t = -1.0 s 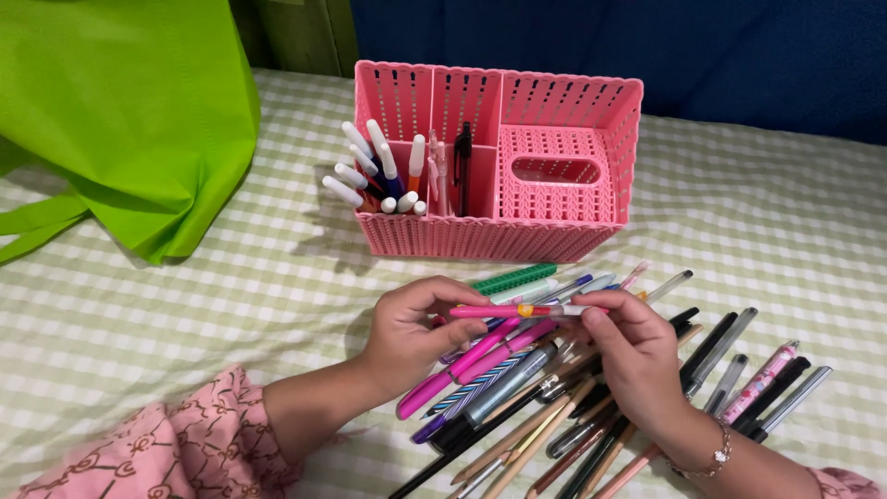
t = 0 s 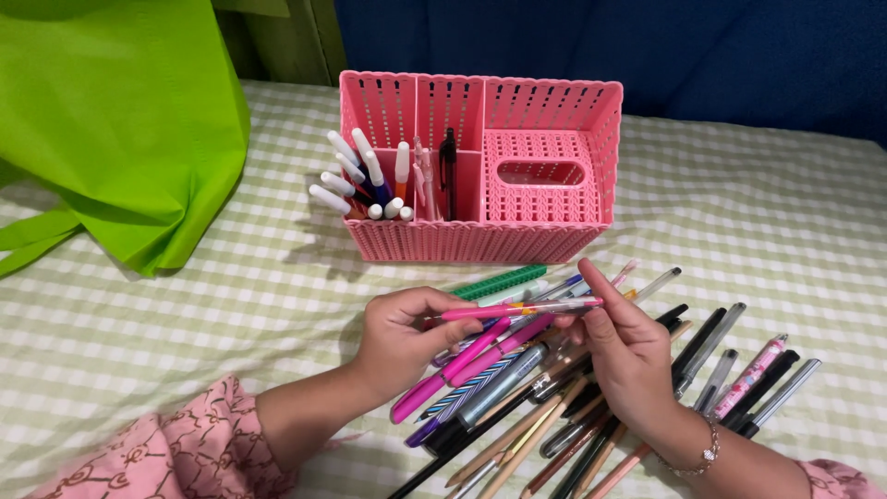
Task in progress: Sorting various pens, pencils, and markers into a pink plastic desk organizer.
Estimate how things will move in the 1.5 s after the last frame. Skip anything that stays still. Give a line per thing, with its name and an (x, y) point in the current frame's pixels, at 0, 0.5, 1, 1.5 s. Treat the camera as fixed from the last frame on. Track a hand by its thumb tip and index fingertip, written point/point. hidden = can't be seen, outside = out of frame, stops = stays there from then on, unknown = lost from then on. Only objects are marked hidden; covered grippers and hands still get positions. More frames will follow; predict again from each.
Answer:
pink pen with clear cap: (523, 308) (522, 307) (517, 310) (498, 306)
left hand: (468, 327)/(471, 313) (468, 326)/(466, 312) (466, 326)/(465, 315) (457, 307)/(467, 277)
right hand: (593, 312)/(585, 266) (591, 313)/(584, 274) (588, 313)/(578, 276) (557, 340)/(549, 313)

